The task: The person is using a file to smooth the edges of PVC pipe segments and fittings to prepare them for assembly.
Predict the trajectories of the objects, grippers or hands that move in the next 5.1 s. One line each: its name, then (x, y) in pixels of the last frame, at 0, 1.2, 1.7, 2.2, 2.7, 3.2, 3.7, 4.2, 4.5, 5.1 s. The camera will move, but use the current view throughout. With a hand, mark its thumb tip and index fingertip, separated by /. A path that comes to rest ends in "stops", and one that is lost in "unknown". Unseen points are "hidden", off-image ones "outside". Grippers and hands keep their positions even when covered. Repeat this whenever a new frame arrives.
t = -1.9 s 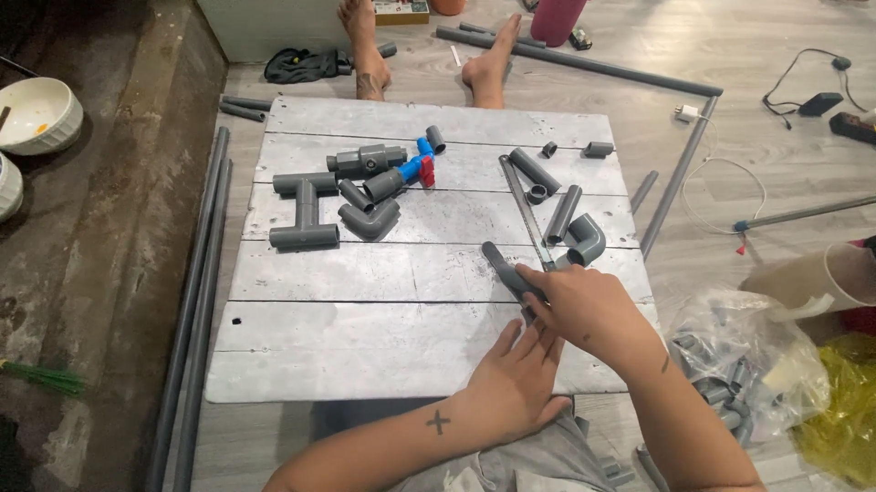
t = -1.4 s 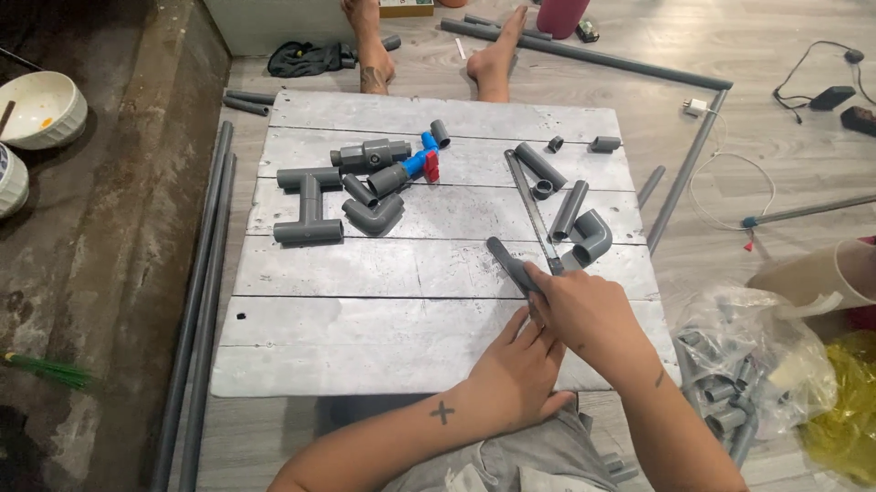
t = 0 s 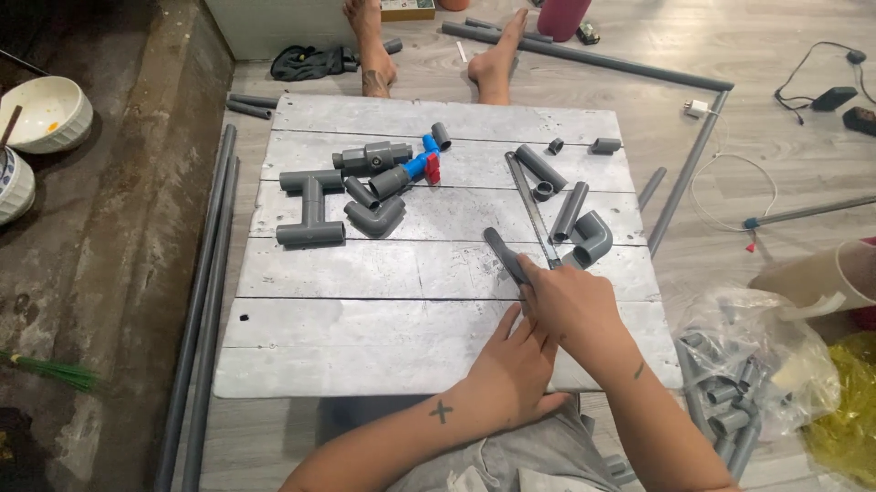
gray PVC pipe with angled cut end: (527, 279) (521, 265) (508, 252) (518, 266) (507, 262) (531, 272) (539, 299) (524, 281) (517, 273) (521, 287)
left hand: (567, 398)/(554, 325) (569, 400)/(555, 318) (567, 401)/(557, 321) (566, 399)/(554, 315) (564, 401)/(559, 330) (567, 395)/(563, 326) (566, 398)/(563, 342) (565, 399)/(558, 342) stops
right hand: (532, 289)/(527, 259) (522, 272)/(522, 256) (508, 258)/(510, 243) (521, 271)/(520, 257) (509, 270)/(506, 248) (520, 280)/(512, 252) (552, 294)/(520, 295) (521, 289)/(514, 255) (514, 279)/(512, 245) (535, 301)/(516, 255)

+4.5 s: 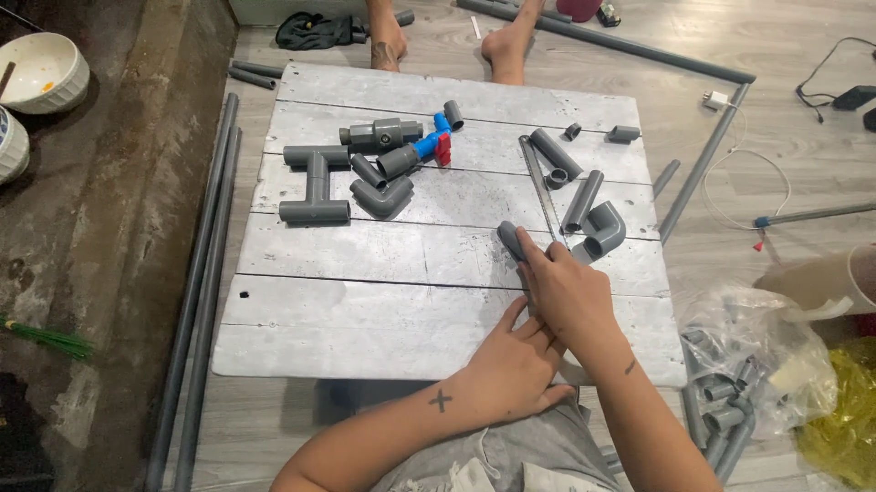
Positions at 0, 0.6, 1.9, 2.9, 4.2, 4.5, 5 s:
gray PVC pipe with angled cut end: (527, 260) (530, 275) (528, 260) (521, 246) (574, 248) (558, 279) (539, 285)
flat file with black handle: (531, 285) (525, 282) (528, 283) hidden (549, 266) stops
left hand: (571, 389)/(563, 331) (569, 391)/(565, 337) (567, 391)/(567, 320) (566, 387)/(570, 314) (577, 375)/(580, 319) (526, 320)/(511, 241) (531, 335)/(519, 259)
right hand: (524, 266)/(523, 230) (544, 289)/(527, 241) (531, 269)/(528, 235) (520, 258)/(517, 226) (594, 243)/(556, 222) (574, 281)/(542, 249) (546, 306)/(525, 263)

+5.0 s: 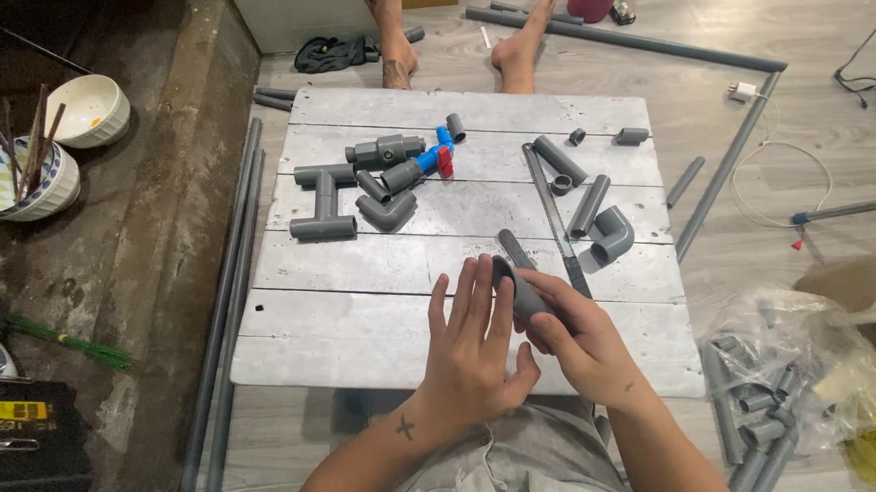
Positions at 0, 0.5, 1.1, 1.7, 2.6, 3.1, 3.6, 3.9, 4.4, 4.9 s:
gray PVC pipe with angled cut end: (528, 301) (527, 297) (519, 320) (515, 331) (535, 336) (536, 334) (533, 333) (534, 339) (558, 329) (557, 332)
left hand: (525, 350)/(505, 276) (524, 343)/(512, 278) (497, 331)/(475, 255) (483, 342)/(476, 288) (474, 339)/(465, 336) (475, 337)/(465, 337) (460, 335)/(472, 307) (474, 344)/(483, 327) (455, 304)/(445, 332) (491, 317)/(491, 322)
right hand: (535, 321)/(514, 279) (531, 321)/(513, 277) (537, 317)/(500, 291) (536, 310)/(497, 296) (531, 365)/(532, 322) (537, 360)/(543, 315) (529, 365)/(535, 331) (522, 365)/(524, 329) (531, 357)/(541, 317) (558, 337)/(586, 264)

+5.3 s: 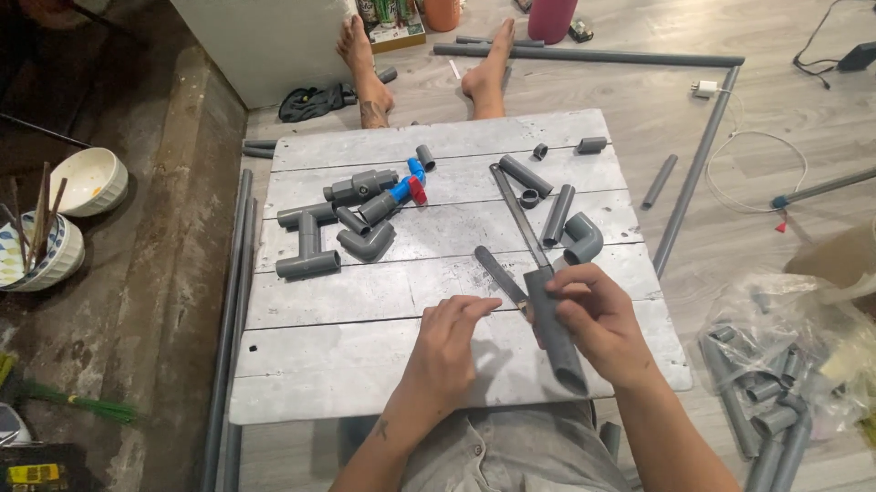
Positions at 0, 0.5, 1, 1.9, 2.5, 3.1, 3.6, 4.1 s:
gray PVC pipe with angled cut end: (554, 331) (567, 246) (502, 254) (500, 244) (497, 254) (513, 254) (497, 283) (486, 257)
flat file with black handle: (515, 294) (514, 298) (515, 300) (517, 297) (516, 301) (491, 300) (464, 307) (459, 300)
left hand: (501, 348)/(498, 301) (558, 383)/(566, 337) (548, 377)/(552, 336) (549, 374)/(554, 337) (544, 375)/(553, 338) (472, 332)/(468, 321) (454, 329)/(444, 316) (452, 326)/(443, 313)
right hand: (559, 310)/(556, 287) (538, 269)/(527, 256) (481, 267)/(497, 270) (484, 256)/(490, 253) (485, 268)/(484, 264) (493, 258)/(490, 246) (489, 294)/(478, 278) (469, 274)/(474, 265)

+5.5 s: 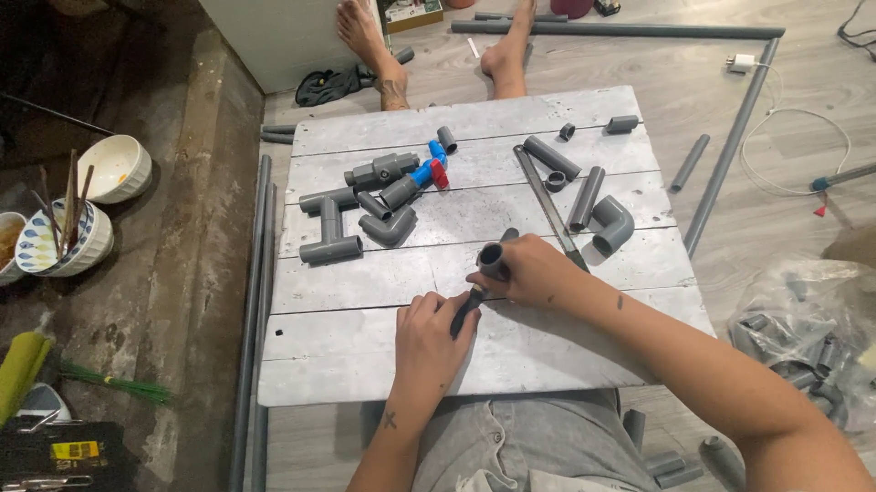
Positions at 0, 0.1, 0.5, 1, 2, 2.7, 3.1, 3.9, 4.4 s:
gray PVC pipe with angled cut end: (491, 264) (499, 237) (506, 238) (506, 251) (519, 229) (531, 220) (511, 221) (501, 252) (510, 238)
right hand: (474, 277)/(491, 279) (483, 247)/(500, 254) (491, 252)/(503, 254) (491, 273)/(496, 267) (501, 256)/(506, 240) (516, 244)/(507, 229) (499, 242)/(507, 237) (489, 276)/(495, 270) (498, 261)/(506, 258)

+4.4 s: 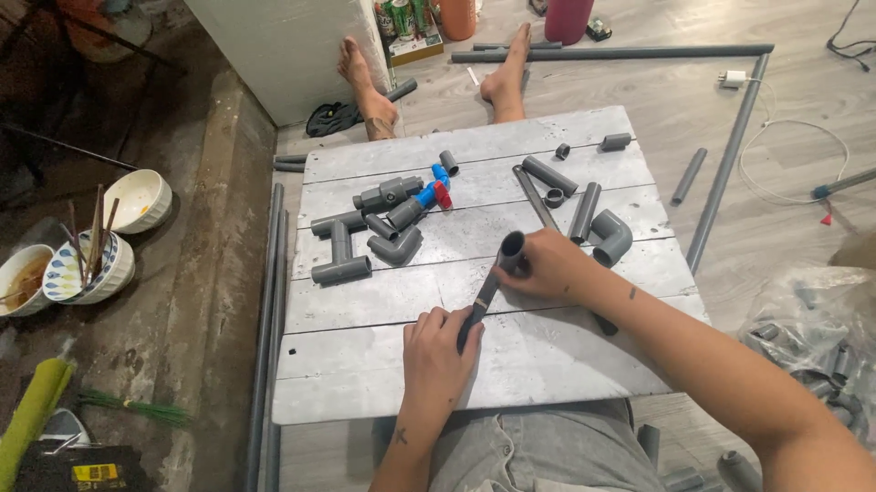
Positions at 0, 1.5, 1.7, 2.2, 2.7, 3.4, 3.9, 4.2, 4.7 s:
gray PVC pipe with angled cut end: (511, 253) (507, 251) (493, 277) (509, 254) (492, 269) (500, 252) (493, 261) (498, 248) (481, 272)
right hand: (500, 276)/(507, 272) (496, 273)/(512, 275) (483, 300)/(494, 293) (496, 274)/(513, 275) (482, 290)/(492, 286) (491, 272)/(505, 271) (484, 281)/(496, 277) (489, 269)/(506, 267) (470, 292)/(490, 285)

